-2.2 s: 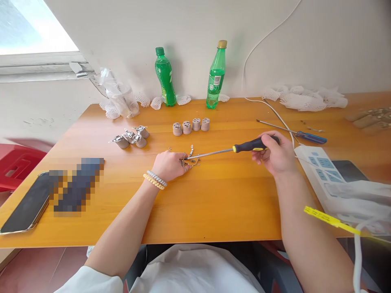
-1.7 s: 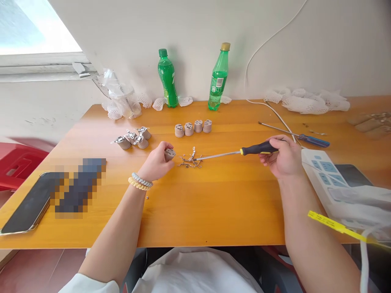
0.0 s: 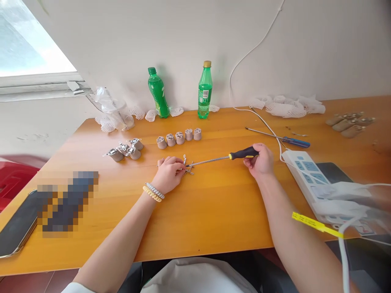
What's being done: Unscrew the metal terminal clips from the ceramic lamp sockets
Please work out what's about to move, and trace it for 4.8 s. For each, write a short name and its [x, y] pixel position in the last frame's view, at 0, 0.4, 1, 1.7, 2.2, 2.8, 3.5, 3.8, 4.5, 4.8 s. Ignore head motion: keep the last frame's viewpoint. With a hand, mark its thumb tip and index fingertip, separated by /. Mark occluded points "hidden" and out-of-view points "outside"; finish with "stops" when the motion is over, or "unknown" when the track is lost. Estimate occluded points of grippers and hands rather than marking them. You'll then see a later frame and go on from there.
black and yellow screwdriver: [237, 155] [243, 153] [242, 152] [240, 151] [239, 151] [238, 152] [236, 154] [235, 156] [233, 157] [229, 157]
ceramic lamp socket: [161, 142] [162, 142] [170, 135] [179, 128] [184, 128] stops
ceramic lamp socket: [134, 153] [134, 153] hidden hidden hidden [129, 150] [171, 159] [173, 162] [174, 164] [173, 165]
left hand: [182, 170]/[185, 171] [175, 148]/[155, 131] [181, 145]/[175, 125] [183, 146]/[177, 123] [180, 141]/[176, 119] [138, 155]/[131, 151] [176, 166]/[177, 155] [178, 166]/[176, 159] [178, 168]/[177, 166] [172, 166]/[170, 165]

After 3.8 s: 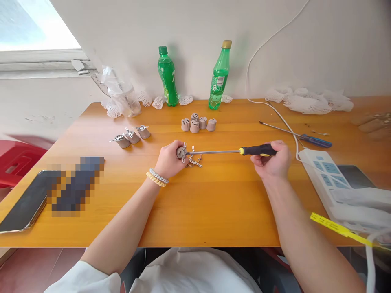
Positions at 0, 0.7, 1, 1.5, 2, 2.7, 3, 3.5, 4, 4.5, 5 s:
black and yellow screwdriver: [249, 151] [247, 151] [243, 151] [241, 151] [239, 152] [244, 148] [243, 150] [244, 150] [245, 152] [252, 152] [248, 151]
ceramic lamp socket: [181, 152] [182, 155] [180, 156] [180, 157] [181, 157] [180, 157] [182, 158] stops
left hand: [186, 158]/[184, 150] [186, 159]/[185, 157] [179, 157]/[178, 155] [178, 156]/[177, 155] [181, 157]/[180, 154] [182, 159]/[180, 156] [186, 162]/[181, 160] [186, 163]/[182, 162] [184, 164]/[182, 161] [187, 163]/[184, 161] [188, 164]/[183, 165]
right hand: [270, 143]/[273, 149] [269, 142]/[269, 148] [266, 143]/[263, 144] [263, 148]/[260, 139] [264, 141]/[261, 142] [269, 142]/[263, 137] [268, 145]/[262, 138] [267, 149]/[264, 135] [265, 146]/[264, 138] [271, 148]/[272, 144] [266, 147]/[267, 144]

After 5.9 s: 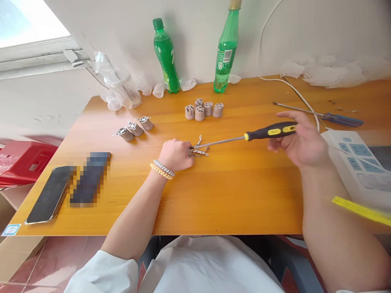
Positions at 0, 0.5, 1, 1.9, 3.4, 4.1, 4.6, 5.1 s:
black and yellow screwdriver: [256, 134] [259, 136] [257, 135] [263, 135] [271, 132] [265, 134] [267, 132] [261, 136]
ceramic lamp socket: [190, 151] [190, 151] [190, 152] [191, 147] [181, 109] stops
ceramic lamp socket: [146, 124] [146, 124] [146, 124] [146, 124] [146, 124] [151, 123] [156, 123] [184, 146]
left hand: [190, 156]/[187, 156] [190, 156]/[188, 154] [190, 156]/[190, 154] [201, 146]/[196, 144] [181, 116]/[175, 102] [162, 127]/[157, 116] [162, 126]/[152, 119] [191, 146]/[186, 143]
right hand: [287, 129]/[282, 118] [288, 133]/[282, 116] [286, 128]/[282, 120] [286, 122]/[290, 124] [294, 121]/[295, 125] [288, 122]/[289, 126] [293, 121]/[291, 126] [288, 124]/[285, 128]

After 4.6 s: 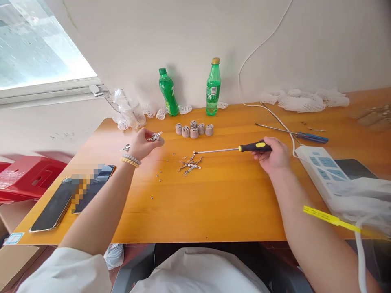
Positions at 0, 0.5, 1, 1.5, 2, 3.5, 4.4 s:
black and yellow screwdriver: [247, 147] [241, 150] [239, 150] [238, 154] [229, 153] [236, 149] [231, 148]
ceramic lamp socket: [157, 140] [179, 158] [181, 160] [182, 161] [175, 157] [183, 163] [179, 160]
left hand: [162, 142]/[154, 137] [185, 158]/[181, 156] [186, 161]/[183, 157] [185, 164]/[185, 161] [182, 160]/[180, 157] [185, 164]/[184, 161] [179, 164]/[179, 159]
right hand: [264, 139]/[264, 142] [258, 140]/[258, 144] [255, 142]/[255, 144] [258, 146]/[256, 145] [250, 148]/[247, 145] [255, 141]/[254, 135] [257, 131]/[249, 140]

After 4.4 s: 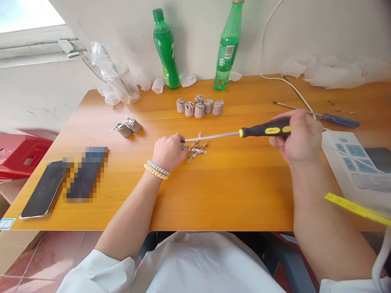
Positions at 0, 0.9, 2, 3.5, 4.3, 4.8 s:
black and yellow screwdriver: [250, 131] [252, 133] [273, 131] [258, 135] [255, 136] [250, 137]
ceramic lamp socket: [182, 143] [184, 148] stops
left hand: [182, 148]/[182, 142] [185, 152]/[183, 149] [186, 154]/[189, 148] [185, 157]/[186, 154] stops
right hand: [296, 109]/[276, 122] [294, 113]/[275, 118] [290, 124]/[297, 121] [292, 128]/[287, 112] [278, 136]/[284, 108] [287, 119]/[272, 123]

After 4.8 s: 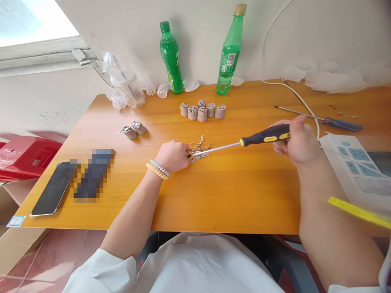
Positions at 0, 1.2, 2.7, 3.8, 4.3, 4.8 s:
black and yellow screwdriver: [251, 140] [253, 136] [257, 137] [258, 137] [258, 137] [263, 137]
left hand: [186, 159]/[187, 156] [191, 157]/[186, 155] [195, 156]/[185, 156] [189, 152]/[184, 150] [190, 154]/[186, 152] [191, 155]/[185, 157]
right hand: [287, 122]/[272, 126] [278, 140]/[281, 107] [285, 127]/[281, 123] [281, 135]/[286, 122] [285, 124]/[282, 123] [285, 130]/[289, 126]

